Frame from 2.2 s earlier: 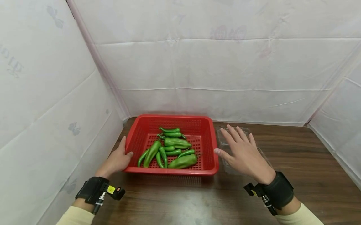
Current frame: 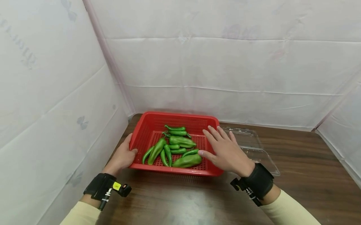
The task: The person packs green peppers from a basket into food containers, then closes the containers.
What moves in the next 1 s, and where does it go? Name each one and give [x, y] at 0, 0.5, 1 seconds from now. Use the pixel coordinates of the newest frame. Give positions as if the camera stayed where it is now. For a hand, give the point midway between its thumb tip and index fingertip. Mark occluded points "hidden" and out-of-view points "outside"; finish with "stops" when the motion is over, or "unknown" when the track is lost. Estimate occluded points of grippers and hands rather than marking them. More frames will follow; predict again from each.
right hand: [198, 143] [182, 144] unknown

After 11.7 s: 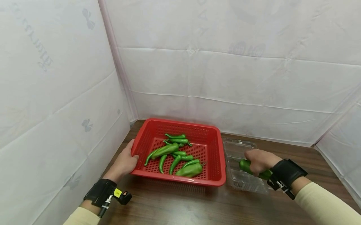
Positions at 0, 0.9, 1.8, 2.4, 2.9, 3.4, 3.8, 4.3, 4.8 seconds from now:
large green pepper: [252, 168] [251, 170] [250, 173] [250, 175] [248, 178] [247, 181] stops
right hand: [247, 168] [246, 169] [245, 173] [245, 175] [243, 179] [242, 182] [243, 182] [243, 173] [234, 165]

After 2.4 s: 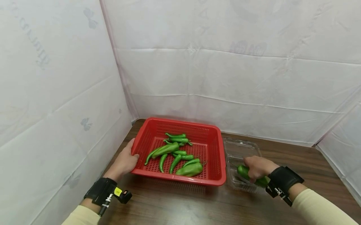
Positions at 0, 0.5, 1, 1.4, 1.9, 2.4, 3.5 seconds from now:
large green pepper: [250, 175] [248, 178] [247, 181] [247, 181] [249, 182] [249, 182] hidden
right hand: [245, 175] [243, 179] [242, 182] [244, 182] [243, 173] [234, 165] [193, 164]

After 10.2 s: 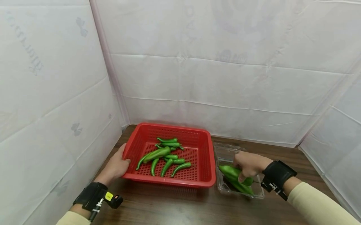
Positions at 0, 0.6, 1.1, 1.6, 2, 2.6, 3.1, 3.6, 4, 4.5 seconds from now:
plump light green pepper: [235, 174] [235, 178] [234, 182] [232, 184] stops
right hand: [236, 176] [234, 180] [232, 183] [230, 183] [229, 187] [230, 187] [230, 178] [220, 156] [196, 155] [181, 161]

